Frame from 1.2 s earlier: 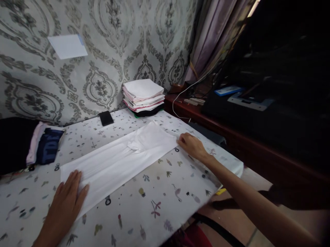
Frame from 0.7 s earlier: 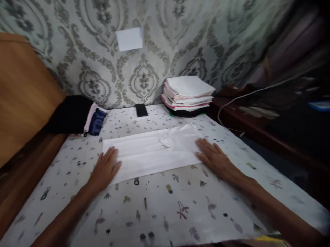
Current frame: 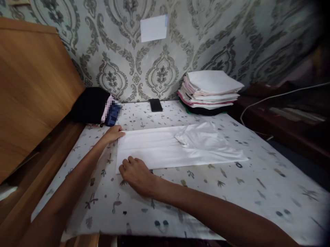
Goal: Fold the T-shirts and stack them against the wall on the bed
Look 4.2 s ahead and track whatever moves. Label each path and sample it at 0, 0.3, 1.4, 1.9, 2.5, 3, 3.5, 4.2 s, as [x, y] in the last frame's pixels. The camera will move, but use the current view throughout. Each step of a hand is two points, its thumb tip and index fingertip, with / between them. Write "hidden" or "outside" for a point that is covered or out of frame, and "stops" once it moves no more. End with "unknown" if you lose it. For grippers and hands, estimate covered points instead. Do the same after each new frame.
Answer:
white T-shirt: [173, 146] [173, 146] [191, 145] [190, 145] [190, 144] [194, 146] stops
left hand: [123, 134]/[121, 133] [126, 128]/[125, 127] [170, 124]/[166, 126] [163, 124]/[159, 127] [154, 127]/[154, 128] [153, 146]/[157, 146] [151, 178]/[161, 167] [148, 176]/[154, 172]
right hand: [127, 171]/[123, 170] [137, 162]/[131, 161] [185, 158]/[179, 150] [189, 153]/[185, 146] [164, 139]/[165, 131] [159, 134]/[155, 130] [153, 138]/[151, 132] [153, 138]/[150, 132]

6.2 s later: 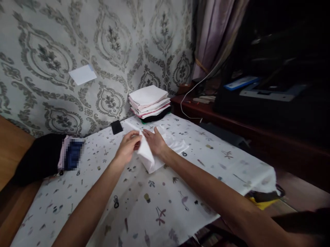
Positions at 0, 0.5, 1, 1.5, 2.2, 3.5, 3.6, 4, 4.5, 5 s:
white T-shirt: [154, 146] [160, 141] [162, 141] [163, 147] [161, 146] [164, 145] [164, 145] [165, 145] stops
left hand: [142, 135]/[140, 136] [170, 138]/[165, 131] [178, 139]/[170, 131] [145, 132]/[147, 130] [144, 131]/[144, 132] [157, 175]/[159, 171] [157, 175]/[159, 171] [156, 173]/[155, 176] [157, 168]/[158, 173] [155, 159]/[153, 165]
right hand: [155, 128]/[141, 130] [170, 121]/[156, 126] [180, 117]/[167, 120] [158, 133]/[155, 129] [155, 138]/[154, 133] [144, 144]/[141, 139] stops

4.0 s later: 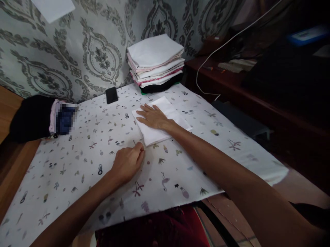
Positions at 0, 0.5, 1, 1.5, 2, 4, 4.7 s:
white T-shirt: [159, 123] [159, 123] [161, 123] [161, 120] [157, 126] [153, 52] [153, 51]
left hand: [142, 151]/[141, 154] [144, 147]/[144, 152] [143, 138]/[140, 143] [134, 114]/[131, 112] [149, 122]/[147, 119] [132, 63]/[129, 59] [44, 124]/[42, 124]

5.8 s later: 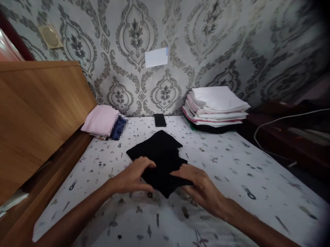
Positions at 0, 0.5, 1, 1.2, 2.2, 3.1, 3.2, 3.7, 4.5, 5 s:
black T-shirt: [159, 159] [206, 200] [165, 166] [162, 170] [164, 170] [164, 170] [164, 170] [151, 156] [150, 156] [162, 162]
left hand: [154, 186]/[154, 170] [114, 139]/[116, 136] [108, 123]/[107, 124] [115, 136]/[114, 136] [122, 160]/[123, 156] [122, 159]/[122, 156] [122, 159]/[122, 156] [122, 159]/[123, 155] [121, 164]/[119, 156] [108, 175]/[110, 171]

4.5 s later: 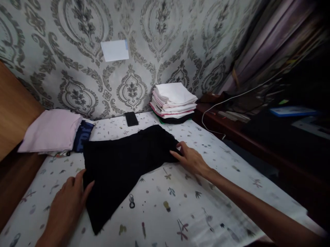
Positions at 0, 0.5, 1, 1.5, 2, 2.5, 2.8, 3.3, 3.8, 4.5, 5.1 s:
black T-shirt: [126, 161] [138, 166] [139, 188] [142, 185] [151, 170] [150, 169] [147, 169] [150, 176] [161, 176] [162, 168] [162, 173]
left hand: [92, 182]/[87, 172] [73, 206]/[77, 197] [110, 189]/[108, 185] [162, 140]/[164, 138] [150, 105]/[148, 103] [166, 123]/[169, 120] [170, 125]/[172, 125] [173, 126]/[177, 123] [181, 123]/[182, 124] [209, 187]/[212, 178] [216, 171]/[222, 176]
right hand: [171, 149]/[175, 148] [224, 175]/[226, 171] [240, 210]/[246, 219] [182, 150]/[182, 148] [195, 143]/[197, 143] [204, 159]/[203, 151] [216, 192]/[206, 182] [224, 189]/[216, 176] [210, 164]/[212, 162] [229, 175]/[223, 166] outside/[244, 230]

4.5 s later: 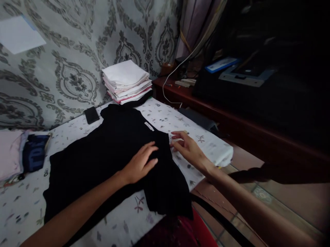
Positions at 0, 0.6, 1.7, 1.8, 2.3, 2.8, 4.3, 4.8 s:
black T-shirt: [111, 158] [114, 162] [107, 163] [107, 163] [107, 166] [97, 172] [107, 171] [108, 167]
left hand: [155, 159]/[159, 149] [165, 141]/[171, 143] [144, 194]/[148, 187] [126, 187]/[129, 181] [53, 246]/[57, 236] outside [60, 163]/[61, 155] [51, 151]/[54, 148]
right hand: [171, 142]/[170, 135] [182, 195]/[181, 183] [191, 174]/[192, 179] [160, 180]/[160, 180] [124, 195]/[121, 200] [120, 201]/[120, 205] outside outside

